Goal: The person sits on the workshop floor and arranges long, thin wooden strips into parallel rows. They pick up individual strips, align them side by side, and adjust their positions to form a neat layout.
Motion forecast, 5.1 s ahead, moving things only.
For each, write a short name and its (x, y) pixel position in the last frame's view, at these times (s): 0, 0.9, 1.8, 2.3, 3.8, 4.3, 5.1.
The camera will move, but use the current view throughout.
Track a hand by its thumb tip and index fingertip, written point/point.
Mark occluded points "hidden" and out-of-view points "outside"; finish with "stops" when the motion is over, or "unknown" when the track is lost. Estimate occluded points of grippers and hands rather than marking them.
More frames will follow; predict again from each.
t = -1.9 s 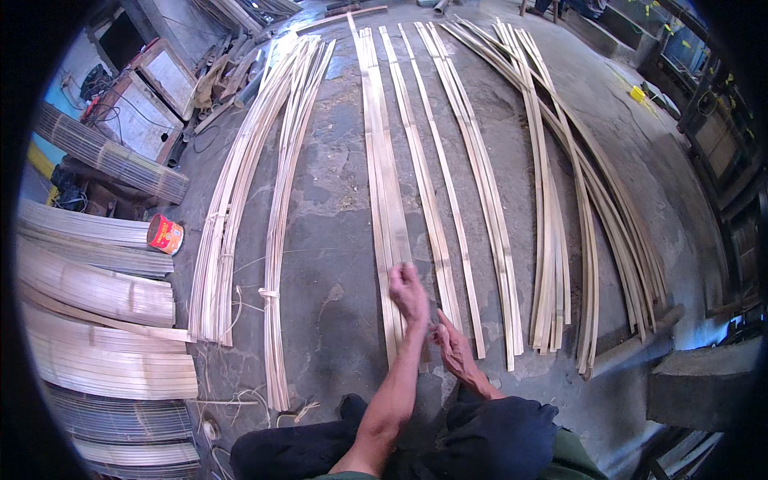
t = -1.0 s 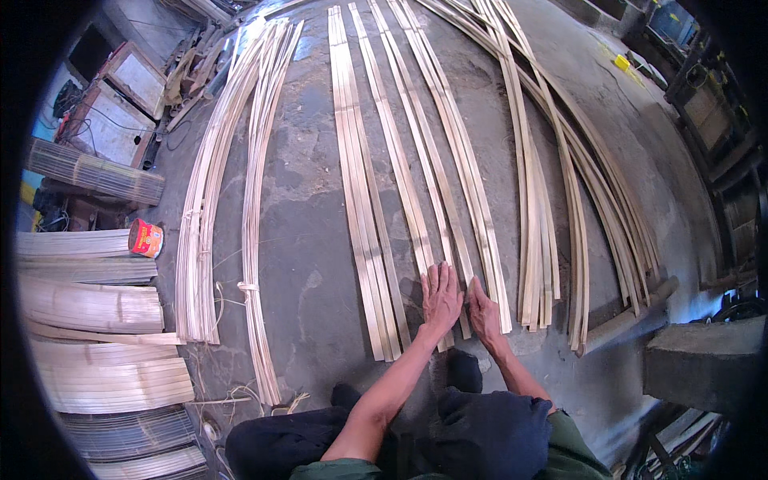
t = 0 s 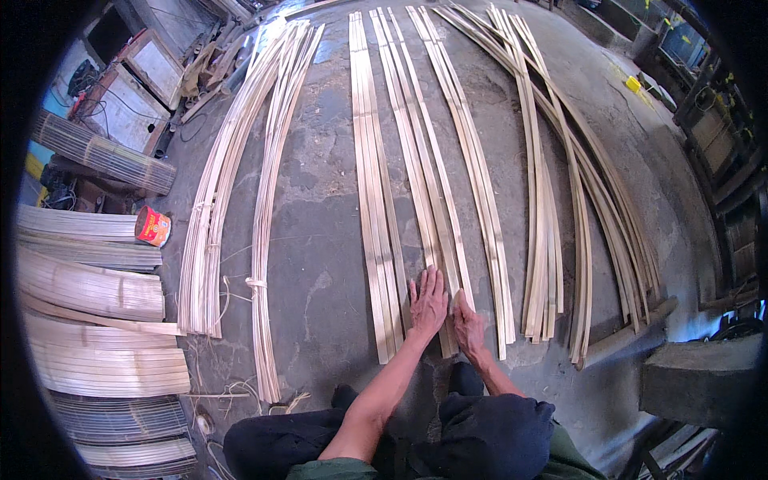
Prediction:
long thin bamboo strip: (428, 168) (428, 185) (390, 188) (389, 186) (400, 189) (407, 184) (403, 176)
long thin bamboo strip: hidden hidden hidden hidden (481, 180) (484, 174) (430, 176)
left hand: (445, 295)/(437, 272) (443, 293)/(436, 269) (404, 288)/(392, 268) (404, 287)/(396, 268) (420, 278)/(420, 275) (427, 276)/(427, 278) (431, 281)/(413, 262)
right hand: (456, 306)/(461, 289) (455, 310)/(462, 295) (418, 319)/(425, 303) (421, 318)/(425, 302) (493, 311)/(504, 293) (503, 310)/(504, 301) (459, 298)/(463, 286)

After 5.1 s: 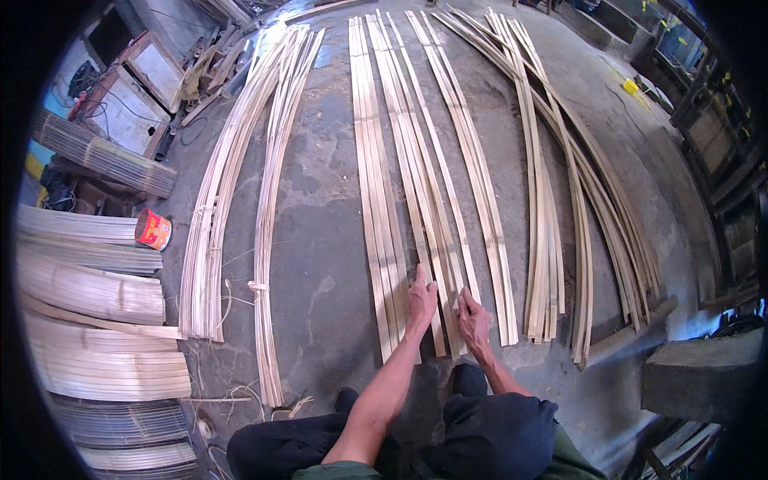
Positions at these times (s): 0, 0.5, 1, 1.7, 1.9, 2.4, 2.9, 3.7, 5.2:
long thin bamboo strip: (407, 180) (404, 181) (411, 199) stops
long thin bamboo strip: (433, 180) (432, 180) (415, 181) (391, 182) (391, 182) (397, 187) (394, 193) (392, 223) (399, 202)
long thin bamboo strip: (389, 190) (389, 190) (389, 190) (389, 190) (389, 190) (378, 195) (370, 183) (361, 225) (364, 195)
left hand: (434, 284)/(417, 265) (434, 283)/(416, 263) (434, 280)/(426, 264) (408, 286)/(400, 276) (409, 286)/(401, 276) (410, 280)/(400, 274) (382, 268)/(380, 268) (374, 280)/(369, 283) (409, 289)/(402, 270)
right hand: (463, 301)/(466, 289) (462, 303)/(463, 292) (444, 304)/(449, 289) (413, 318)/(424, 296) (414, 318)/(425, 294) (423, 312)/(438, 288) (419, 308)/(422, 289) (408, 315)/(414, 298) (422, 320)/(428, 299)

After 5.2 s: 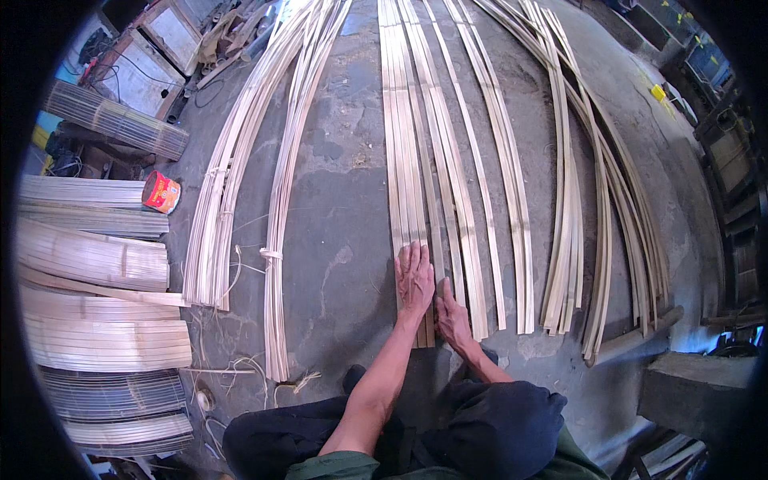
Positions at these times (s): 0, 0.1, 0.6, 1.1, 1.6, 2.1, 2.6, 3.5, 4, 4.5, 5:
long thin bamboo strip: (428, 174) (428, 175) (429, 161) (370, 160) stops
long thin bamboo strip: hidden hidden hidden hidden (512, 164) (513, 155) (480, 150) (473, 153) (448, 160) (439, 164) (433, 162)
left hand: (429, 265)/(423, 245) (429, 266)/(423, 246) (435, 238)/(441, 239) (371, 239)/(370, 243) (380, 252)/(366, 241) (486, 284)/(479, 256) (480, 285)/(476, 259) (474, 282)/(472, 259) (448, 248)/(439, 237) (449, 256)/(440, 240) (442, 254)/(433, 241)
right hand: (440, 299)/(448, 278) (438, 299)/(445, 277) (444, 307)/(451, 286) (477, 290)/(479, 276) (516, 290)/(521, 275) (516, 298)/(529, 281) (494, 281)/(500, 267) (490, 285)/(497, 268) (460, 283)/(465, 265) (451, 288)/(456, 270) (445, 287)/(450, 268)

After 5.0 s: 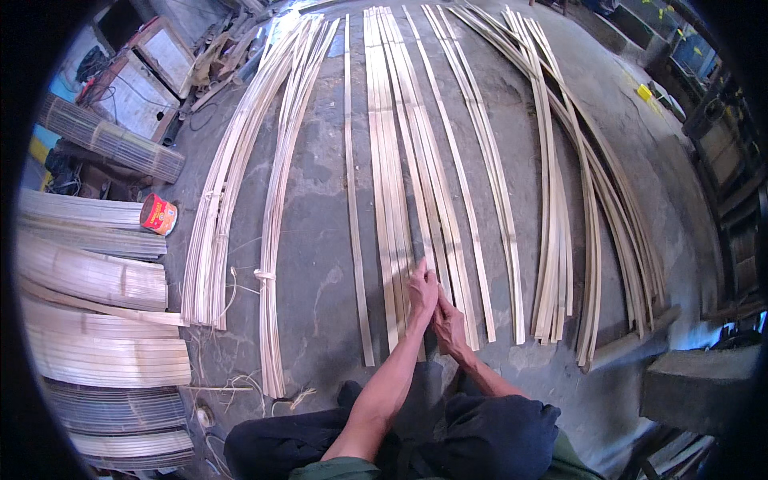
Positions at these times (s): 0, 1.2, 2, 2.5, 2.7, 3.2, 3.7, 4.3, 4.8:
long thin bamboo strip: (416, 182) (408, 208) (395, 180) (367, 186) (365, 189) (364, 194) (371, 187) stops
long thin bamboo strip: hidden hidden hidden hidden hidden hidden hidden (497, 181) (472, 171)
left hand: (429, 271)/(421, 259) (421, 283)/(407, 263) (412, 250)/(416, 256) (381, 259)/(375, 254) (379, 265)/(371, 254) (381, 271)/(367, 259) (380, 276)/(367, 263) (457, 292)/(449, 268) (469, 304)/(461, 277)
right hand: (434, 304)/(438, 285) (423, 310)/(426, 289) (434, 319)/(433, 303) (432, 325)/(430, 312) (433, 329)/(429, 317) (432, 331)/(427, 320) (470, 310)/(469, 298) (517, 302)/(525, 292) (486, 302)/(498, 283)

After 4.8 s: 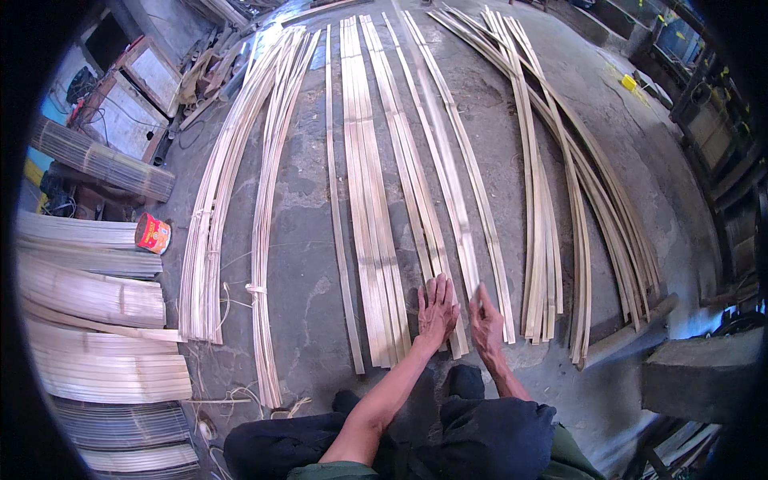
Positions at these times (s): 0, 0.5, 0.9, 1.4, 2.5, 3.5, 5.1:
long thin bamboo strip: (452, 174) (433, 180) (438, 183) (435, 184) (427, 184) (414, 190) (413, 185)
left hand: (458, 307)/(449, 280) (450, 306)/(448, 282) (453, 305)/(447, 281) (451, 303)/(446, 280) (421, 259)/(411, 256) (425, 266)/(421, 262) (424, 288)/(420, 282)
right hand: (474, 304)/(485, 285) (456, 298)/(464, 283) (465, 300)/(470, 283) (462, 305)/(468, 284) (463, 298)/(466, 283) (465, 307)/(468, 291) (441, 308)/(447, 292)

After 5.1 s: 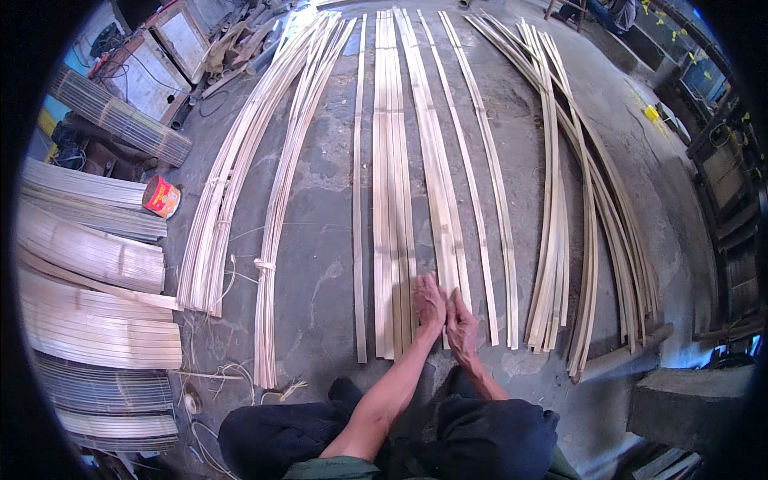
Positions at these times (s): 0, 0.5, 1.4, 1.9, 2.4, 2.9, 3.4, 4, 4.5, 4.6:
long thin bamboo strip: (437, 184) (413, 191) (376, 185) (364, 193) (361, 194) (370, 194) (368, 197) (366, 209) stops
left hand: (433, 286)/(429, 279) (413, 279)/(408, 272) (381, 252)/(373, 249) (369, 267)/(366, 267) (366, 266)/(362, 264) (374, 271)/(362, 258) (373, 273)/(363, 259) (367, 270)/(364, 259) (374, 272)/(369, 257) (376, 273)/(372, 257)
right hand: (448, 308)/(456, 292) (421, 323)/(427, 305) (433, 331)/(433, 318) (426, 336)/(423, 325) (422, 337)/(419, 326) (427, 337)/(424, 327) (428, 336)/(424, 327) (390, 339)/(385, 317) unknown

